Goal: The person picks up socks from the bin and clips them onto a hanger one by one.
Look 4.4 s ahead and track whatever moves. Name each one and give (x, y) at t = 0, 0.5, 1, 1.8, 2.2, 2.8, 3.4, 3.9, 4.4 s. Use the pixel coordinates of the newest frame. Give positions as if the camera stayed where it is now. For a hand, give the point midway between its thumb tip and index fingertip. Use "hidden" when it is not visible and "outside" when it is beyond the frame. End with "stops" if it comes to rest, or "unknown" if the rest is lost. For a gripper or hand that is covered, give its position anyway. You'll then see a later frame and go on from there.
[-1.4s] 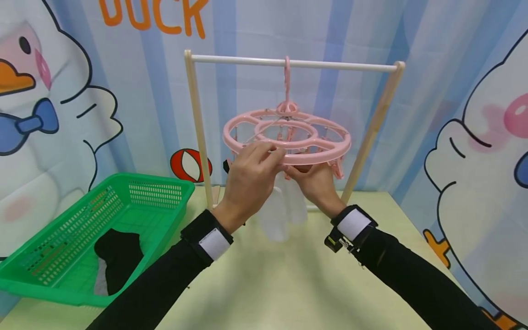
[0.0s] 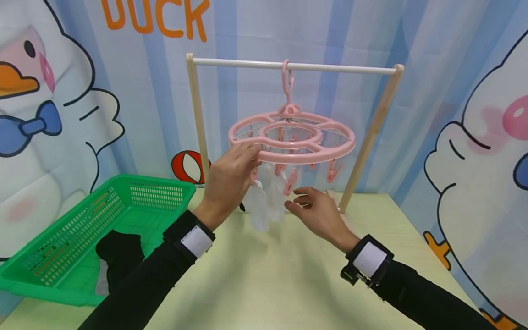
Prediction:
left hand: (262, 156) (259, 156) (260, 156) (260, 155) (261, 155) (241, 153) (139, 207) (127, 224) (128, 218)
right hand: (287, 196) (289, 179) (288, 172) (288, 178) (287, 180) stops

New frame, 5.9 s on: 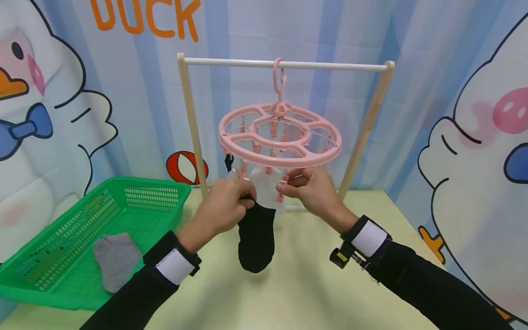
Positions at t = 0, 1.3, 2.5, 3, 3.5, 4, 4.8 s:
black sock: (257, 237) (282, 221) (252, 210) stops
left hand: (253, 199) (273, 185) (270, 164) (261, 161) (249, 157) (242, 154) (240, 154)
right hand: (279, 183) (280, 183) (274, 182) (279, 184) (283, 195) (293, 205) (290, 183)

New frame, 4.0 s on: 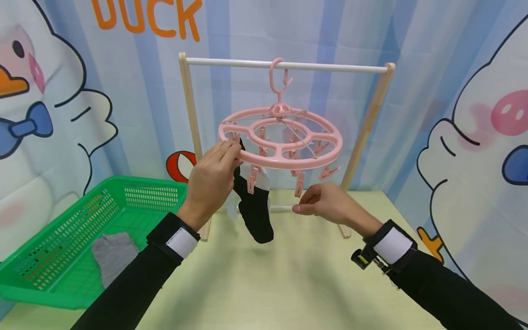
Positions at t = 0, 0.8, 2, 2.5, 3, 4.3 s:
gray sock: (116, 257) (116, 257) (116, 257) (116, 257) hidden (157, 209)
left hand: (243, 154) (241, 154) (218, 154) (120, 212) unknown
right hand: (293, 205) (291, 183) (291, 186) stops

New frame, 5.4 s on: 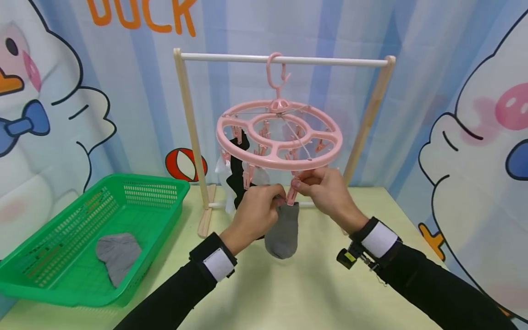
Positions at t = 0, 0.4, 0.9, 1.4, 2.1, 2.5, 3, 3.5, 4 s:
gray sock: (283, 231) (289, 227) (285, 224) (278, 220) stops
left hand: (281, 198) (284, 196) (282, 192) (270, 168) (269, 163) (266, 161) (255, 158) (246, 157) (246, 157)
right hand: (291, 181) (291, 182) (287, 184) (282, 186) (280, 185) (281, 184) (291, 172) (277, 163) (280, 160)

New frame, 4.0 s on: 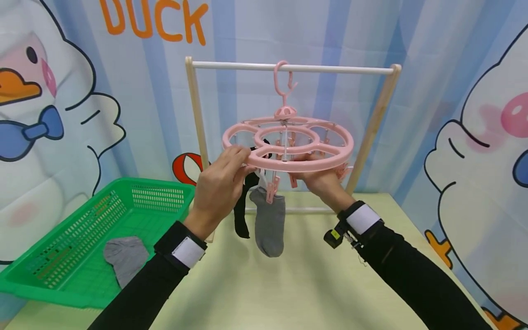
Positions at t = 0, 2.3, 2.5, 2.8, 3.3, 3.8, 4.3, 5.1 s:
gray sock: (126, 258) (131, 257) (131, 255) (139, 246) (197, 196) (274, 255) (296, 230) (291, 215)
left hand: (254, 161) (129, 224) (135, 223) (147, 210) (203, 189) (275, 217) (290, 205) (284, 185)

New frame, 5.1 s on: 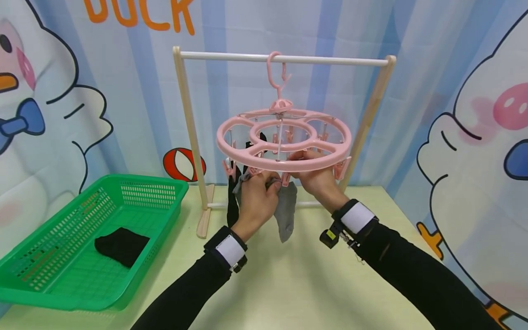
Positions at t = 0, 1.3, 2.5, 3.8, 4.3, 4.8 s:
left hand: (278, 181) (276, 185) (272, 167) (270, 167) (259, 163) (249, 164)

